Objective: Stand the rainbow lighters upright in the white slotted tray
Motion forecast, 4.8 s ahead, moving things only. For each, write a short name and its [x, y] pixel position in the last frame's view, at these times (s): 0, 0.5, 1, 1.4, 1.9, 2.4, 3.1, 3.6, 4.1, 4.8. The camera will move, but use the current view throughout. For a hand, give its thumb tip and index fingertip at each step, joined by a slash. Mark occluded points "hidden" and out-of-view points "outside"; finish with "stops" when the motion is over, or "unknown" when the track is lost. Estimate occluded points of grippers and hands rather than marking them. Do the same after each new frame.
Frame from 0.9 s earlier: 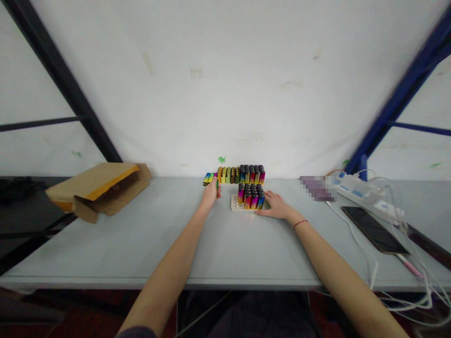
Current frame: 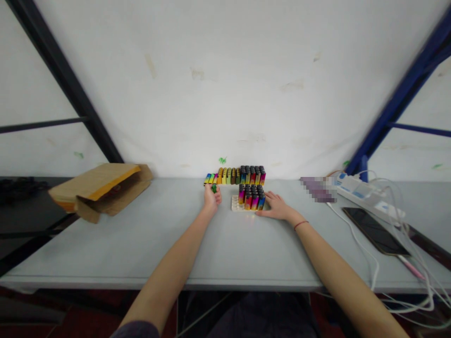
green rainbow lighter: [214, 189] [212, 188] [230, 196] [239, 199] stops
magenta rainbow lighter: [216, 177] [216, 177] [216, 177] [216, 177] [216, 177] [216, 177] [216, 178] [212, 186] [216, 190] [223, 199]
green rainbow lighter: [211, 178] [211, 178] [211, 178] [211, 178] [211, 178] [211, 178] [212, 178] [207, 186] [211, 190] [212, 190]
blue rainbow lighter: [207, 178] [207, 178] [207, 178] [207, 178] [207, 178] [207, 178] [208, 177] [203, 185] [206, 189] [205, 193]
left hand: [211, 180]/[215, 190] [210, 181]/[214, 189] [238, 184]/[235, 189] [245, 198]/[245, 194] [243, 200]/[244, 191] [212, 188]/[208, 176] [216, 186]/[216, 179] [212, 196]/[215, 188] [215, 200]/[216, 192] [224, 201]/[221, 200]

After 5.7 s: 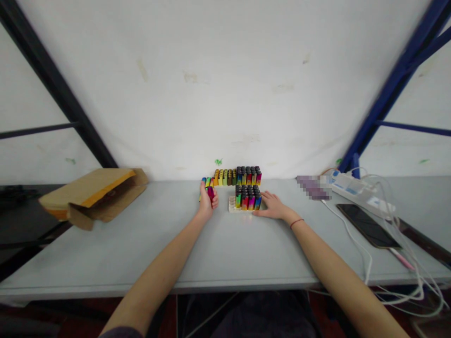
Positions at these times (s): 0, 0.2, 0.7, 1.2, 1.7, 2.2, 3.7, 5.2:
magenta rainbow lighter: [211, 193] [212, 194] [212, 193] [213, 194] [223, 191] [237, 203] stops
green rainbow lighter: [209, 192] [209, 192] [209, 192] [209, 192] [209, 192] [209, 192] [217, 198] [213, 194]
left hand: [203, 180]/[213, 193] [206, 180]/[213, 195] [210, 185]/[214, 196] [211, 184]/[214, 195] [226, 183]/[224, 191] [239, 204]/[239, 199] [218, 200]/[218, 200] [213, 190]/[214, 198]

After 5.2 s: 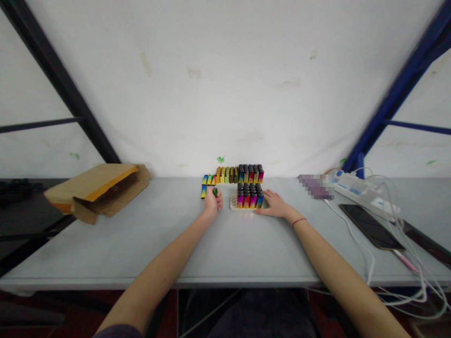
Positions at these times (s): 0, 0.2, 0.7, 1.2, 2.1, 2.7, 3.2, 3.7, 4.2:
green rainbow lighter: [215, 192] [214, 191] [216, 192] [227, 190] [233, 191] stops
left hand: [215, 187]/[216, 195] [213, 182]/[215, 195] [216, 185]/[217, 195] [229, 187]/[228, 188] [229, 192]/[233, 183] [210, 190]/[208, 190] [206, 182]/[211, 183] unknown

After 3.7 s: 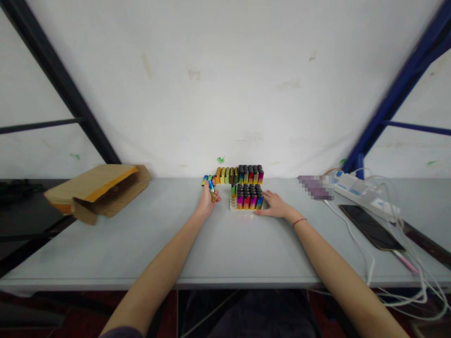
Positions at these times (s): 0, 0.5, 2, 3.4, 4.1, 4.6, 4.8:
blue rainbow lighter: [210, 191] [209, 190] [230, 191] [233, 192] stops
red rainbow lighter: [214, 179] [214, 179] [214, 179] [212, 183] [214, 190] [220, 193] [215, 189]
blue rainbow lighter: [205, 179] [205, 179] [205, 179] [205, 180] [204, 186] [202, 192] [202, 192]

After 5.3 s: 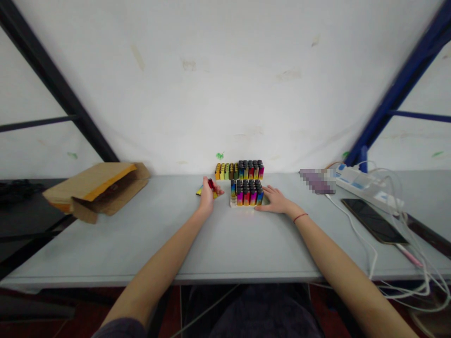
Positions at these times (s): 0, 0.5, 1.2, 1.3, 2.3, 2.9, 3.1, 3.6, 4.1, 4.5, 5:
red rainbow lighter: [212, 186] [214, 187] [214, 188] [214, 187] [232, 190] stops
green rainbow lighter: hidden [204, 190] [204, 190] [204, 190] [204, 190] [204, 190] [208, 190] [215, 189] [214, 183] [217, 187] [214, 188]
left hand: [206, 172]/[213, 186] [212, 180]/[215, 190] [212, 181]/[215, 190] [212, 181]/[215, 190] [233, 189]/[233, 184] [235, 190]/[235, 186] [224, 183]/[227, 180] [216, 190]/[215, 189] [220, 183]/[218, 184] [216, 174]/[220, 187] [214, 180]/[215, 191]

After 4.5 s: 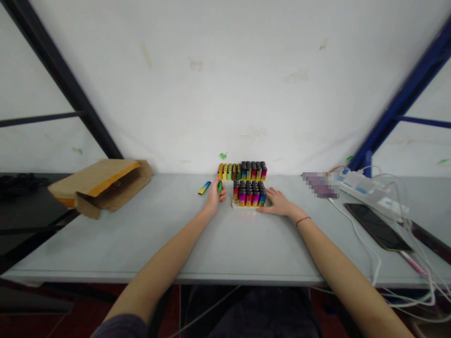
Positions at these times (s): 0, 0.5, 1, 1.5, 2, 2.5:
green rainbow lighter: [220, 188] [218, 189] [217, 188] [225, 191] [236, 195] [236, 196]

